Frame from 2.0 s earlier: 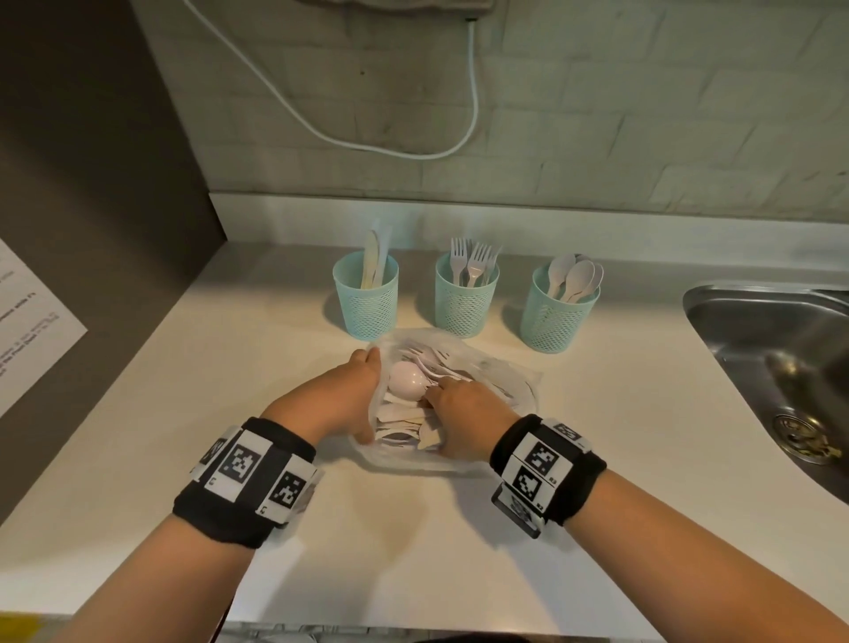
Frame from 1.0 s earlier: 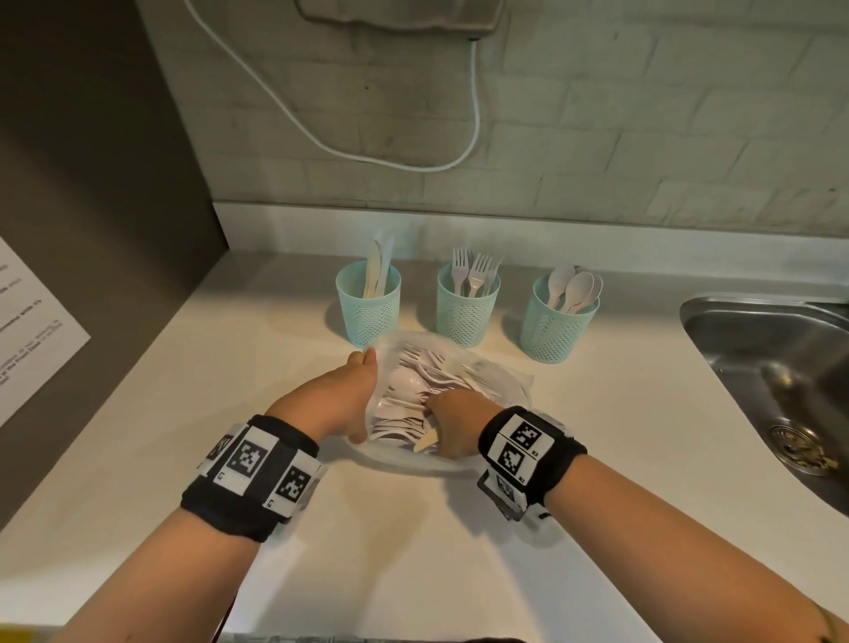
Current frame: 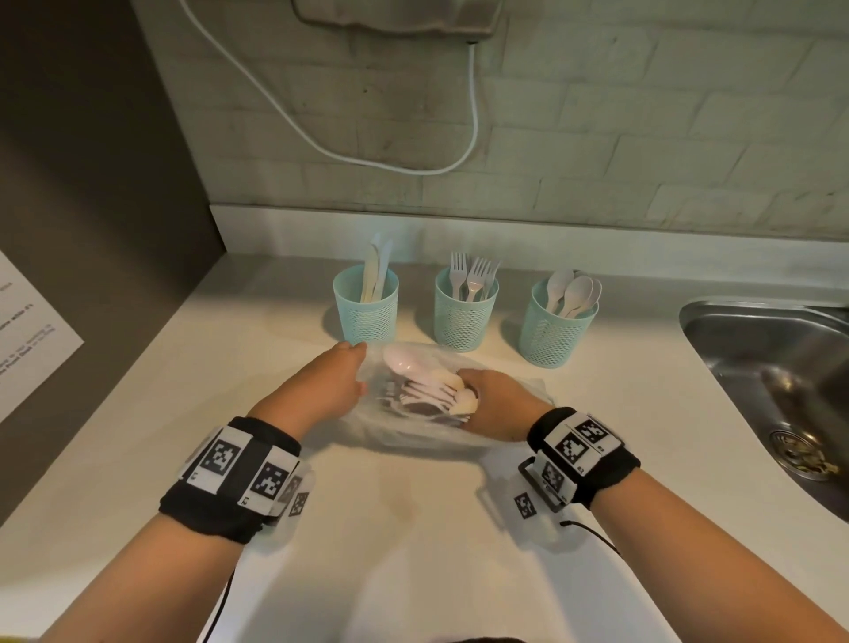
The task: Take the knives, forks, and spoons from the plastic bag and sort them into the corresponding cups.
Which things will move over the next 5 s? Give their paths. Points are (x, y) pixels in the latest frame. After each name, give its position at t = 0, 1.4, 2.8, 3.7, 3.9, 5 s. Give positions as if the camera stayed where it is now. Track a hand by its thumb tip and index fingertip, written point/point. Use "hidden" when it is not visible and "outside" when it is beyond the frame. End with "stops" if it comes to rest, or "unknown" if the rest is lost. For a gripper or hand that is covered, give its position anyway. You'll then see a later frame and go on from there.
clear plastic bag: (431, 402) (464, 414) stops
bunch of mixed plastic cutlery: (435, 388) (523, 306) (531, 314) (531, 308) (542, 307) (548, 306)
small bunch of white plastic forks: hidden hidden (422, 219) (472, 261) (439, 205) hidden
left hand: (367, 380)/(365, 340) (497, 280)/(495, 282) (443, 206)/(447, 209) (486, 246)/(495, 262) (447, 185)/(458, 202) (540, 212)/(538, 238)
right hand: (437, 421)/(440, 398) (496, 315)/(490, 290) (508, 339)/(502, 323) (501, 324)/(493, 316) (512, 322)/(512, 311) (521, 307)/(501, 289)

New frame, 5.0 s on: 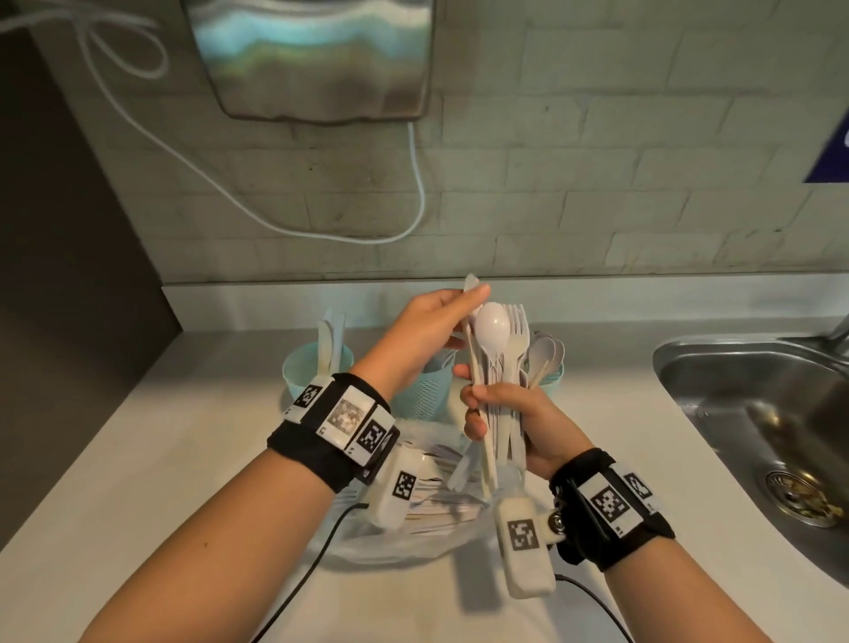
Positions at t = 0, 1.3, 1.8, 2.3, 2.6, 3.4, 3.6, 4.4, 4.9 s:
bunch of mixed plastic cutlery: (500, 387) (488, 395) (486, 397) (480, 401) (485, 395) (610, 368) (615, 365) (543, 360) (502, 366)
small bunch of white plastic spoons: hidden (428, 338) (427, 336) (422, 328) (427, 318) (520, 301) (532, 342) hidden hidden
bunch of plastic knives: hidden hidden hidden hidden hidden hidden hidden (517, 336) (412, 304)
left hand: (483, 288)/(487, 310) (459, 330)/(453, 318) (470, 329)/(462, 330) (435, 309)/(431, 314) (441, 298)/(442, 306) (529, 274)/(529, 289) (556, 326)/(536, 317) (527, 321)/(524, 345) (397, 261)/(416, 274)
right hand: (472, 390)/(451, 370) (465, 385)/(459, 382) (461, 383)/(446, 379) (452, 398)/(440, 395) (459, 393)/(446, 390) (583, 353)/(564, 335) (586, 350)/(569, 330) (521, 347)/(506, 348) (470, 365)/(455, 341)

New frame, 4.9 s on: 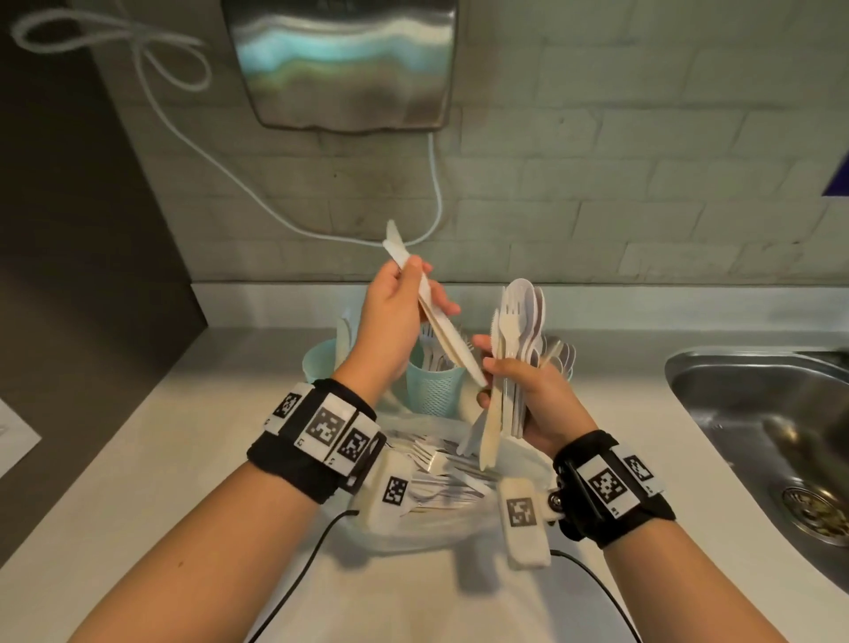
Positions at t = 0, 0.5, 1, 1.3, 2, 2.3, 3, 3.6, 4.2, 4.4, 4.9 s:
bunch of mixed plastic cutlery: (512, 365) (499, 366) (500, 369) (504, 364) (504, 398) (494, 373) (477, 368) (487, 343) (476, 357) (490, 356) (510, 305)
bunch of plastic knives: (427, 302) (441, 352) (451, 365) (450, 363) (479, 335) (461, 304) (312, 246) (344, 336) (344, 326) stops
white plastic fork: hidden hidden hidden hidden hidden hidden hidden (476, 318) (447, 329) (434, 310) (426, 280)
left hand: (414, 262)/(433, 274) (484, 341)/(480, 340) (482, 352)/(483, 351) (465, 337)/(470, 342) (517, 351)/(498, 342) (481, 302)/(477, 302) (319, 218)/(347, 237) (365, 329)/(350, 322) (454, 314)/(453, 319) (431, 278)/(435, 287) (428, 243)/(435, 245)
right hand: (481, 363)/(468, 339) (478, 362)/(468, 345) (478, 359)/(473, 350) (476, 359)/(467, 353) (483, 366)/(473, 362) (463, 363)/(466, 363) (453, 365)/(454, 371) (469, 333)/(457, 326) (455, 342)/(443, 346) (467, 347)/(458, 339) (489, 313)/(489, 298)

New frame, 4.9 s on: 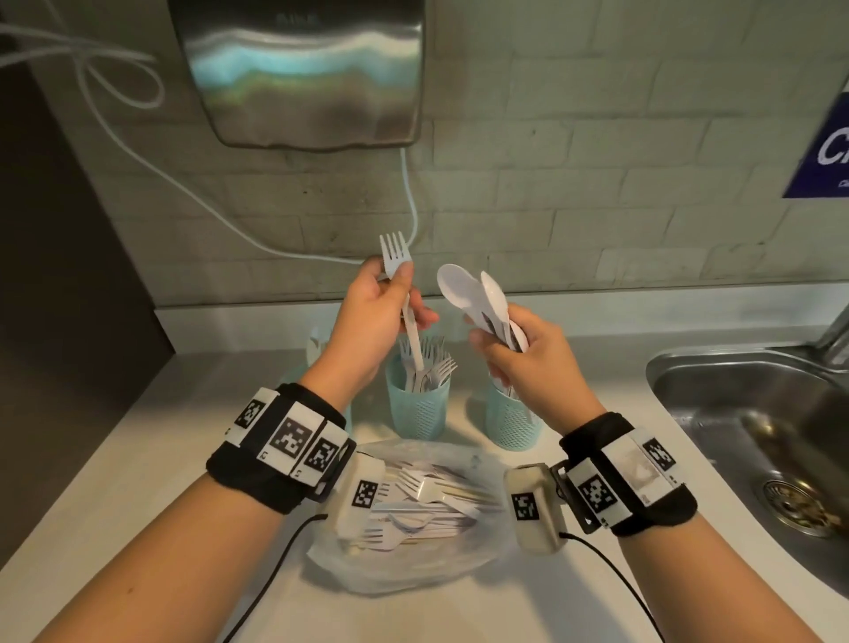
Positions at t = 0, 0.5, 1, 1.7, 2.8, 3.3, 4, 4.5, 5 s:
clear plastic bag: (419, 517) (419, 517) (419, 517) (419, 517) (419, 517) (419, 517) (407, 525) (392, 535) (393, 527)
bunch of mixed plastic cutlery: (494, 325) (568, 280) (521, 298) (521, 309) (528, 352) (528, 362) (528, 375) stops
white plastic fork: (405, 302) (409, 313) (460, 333) (455, 352) (429, 365) hidden hidden hidden hidden
large bunch of mixed plastic cutlery: (422, 506) (422, 506) (422, 506) (422, 506) (422, 506) (422, 506) (367, 541) (354, 548) (354, 547)
left hand: (405, 263)/(412, 266) (415, 284)/(421, 289) (494, 338)/(485, 317) (493, 357)/(483, 348) (434, 347)/(436, 340) (428, 331)/(422, 329) (338, 572)/(332, 454) (331, 564)/(317, 446) (336, 549)/(314, 441)
right hand: (472, 333)/(471, 318) (548, 267)/(539, 247) (492, 288)/(481, 265) (495, 294)/(487, 324) (494, 343)/(520, 306) (473, 340)/(471, 337) (407, 551)/(403, 490) (399, 550)/(402, 513) (405, 540)/(407, 537)

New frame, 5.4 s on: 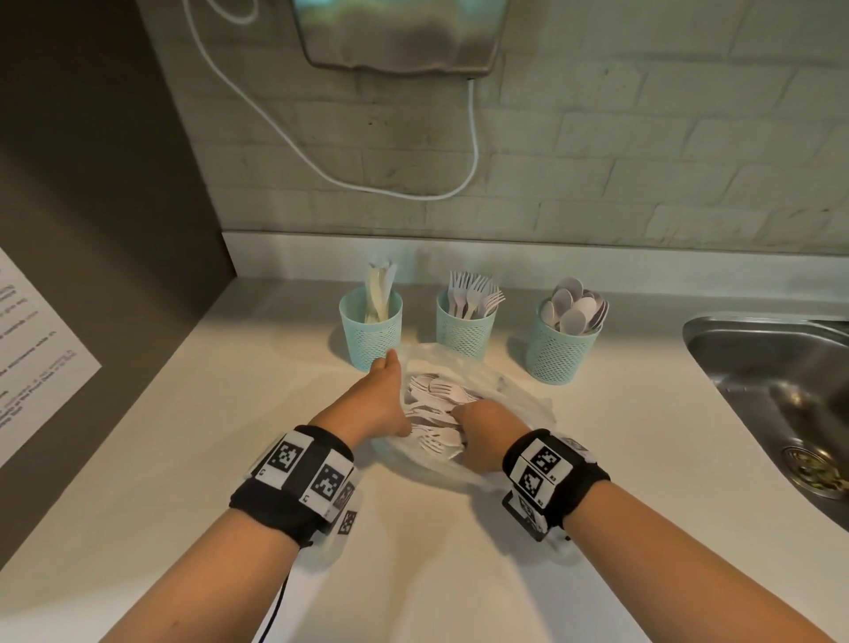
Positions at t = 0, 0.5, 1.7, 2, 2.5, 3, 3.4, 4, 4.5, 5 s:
clear plastic bag: (454, 416) (465, 415) (471, 417) (475, 414) (486, 406) (494, 392) stops
large bunch of mixed plastic cutlery: (438, 415) (452, 408) (490, 379) (504, 373) (562, 334) (573, 281) (575, 280) (545, 283) stops
white plastic knife: hidden hidden hidden hidden hidden (535, 283) (513, 259) (487, 228) (480, 185) (504, 204)
left hand: (406, 429)/(388, 342) (414, 427)/(402, 341) (407, 433)/(400, 351) (412, 428)/(403, 348) (418, 419)/(407, 339) (525, 284)/(525, 292) (473, 225)/(483, 242) (497, 224)/(491, 235) (478, 192)/(475, 199) (501, 216)/(493, 227)
right hand: (454, 446)/(455, 436) (463, 436)/(461, 420) (501, 415)/(504, 405) (506, 412)/(510, 400) (517, 368)/(515, 350) (520, 310)/(511, 292) (519, 316)/(517, 308) (500, 319)/(502, 323) (498, 316)/(505, 326) (500, 319)/(505, 330)

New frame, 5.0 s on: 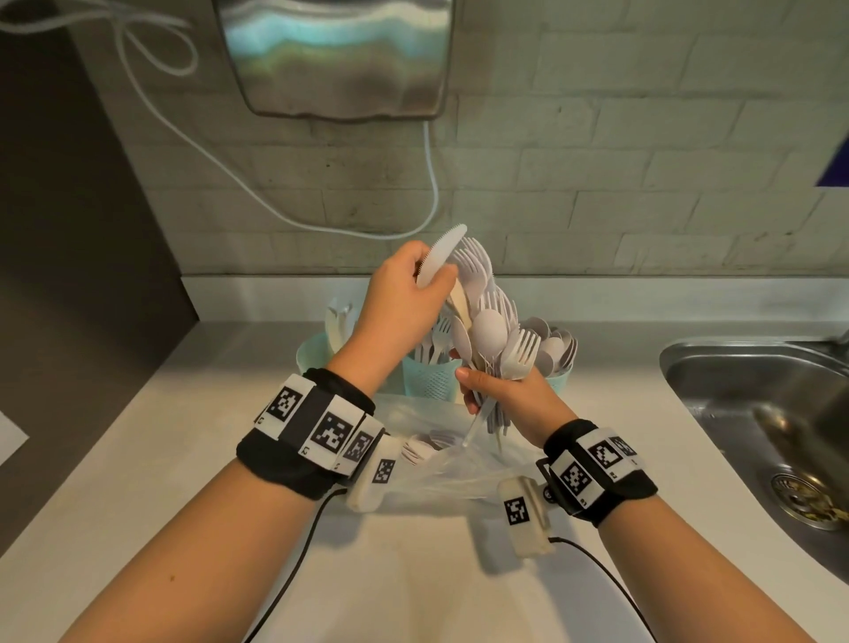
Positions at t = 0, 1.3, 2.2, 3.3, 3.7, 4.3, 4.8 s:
large bunch of mixed plastic cutlery: (488, 339) (484, 327) (476, 335) (512, 343) (561, 339) (557, 337) (541, 336)
white plastic knife: (432, 265) hidden (297, 350) stops
handful of white plastic forks: hidden hidden (415, 280) (419, 226) (426, 266) (446, 292) (453, 340)
left hand: (450, 264)/(441, 277) (354, 276)/(347, 271) (420, 252)/(423, 241) (418, 184)/(413, 192) (421, 225)/(422, 216) (447, 263)/(449, 250) (458, 289)/(450, 282)
right hand: (458, 370)/(465, 380) (454, 356)/(448, 355) (446, 362)/(442, 365) (474, 362)/(475, 365) (524, 355)/(519, 351) (521, 356)/(520, 354) (504, 356)/(503, 351)

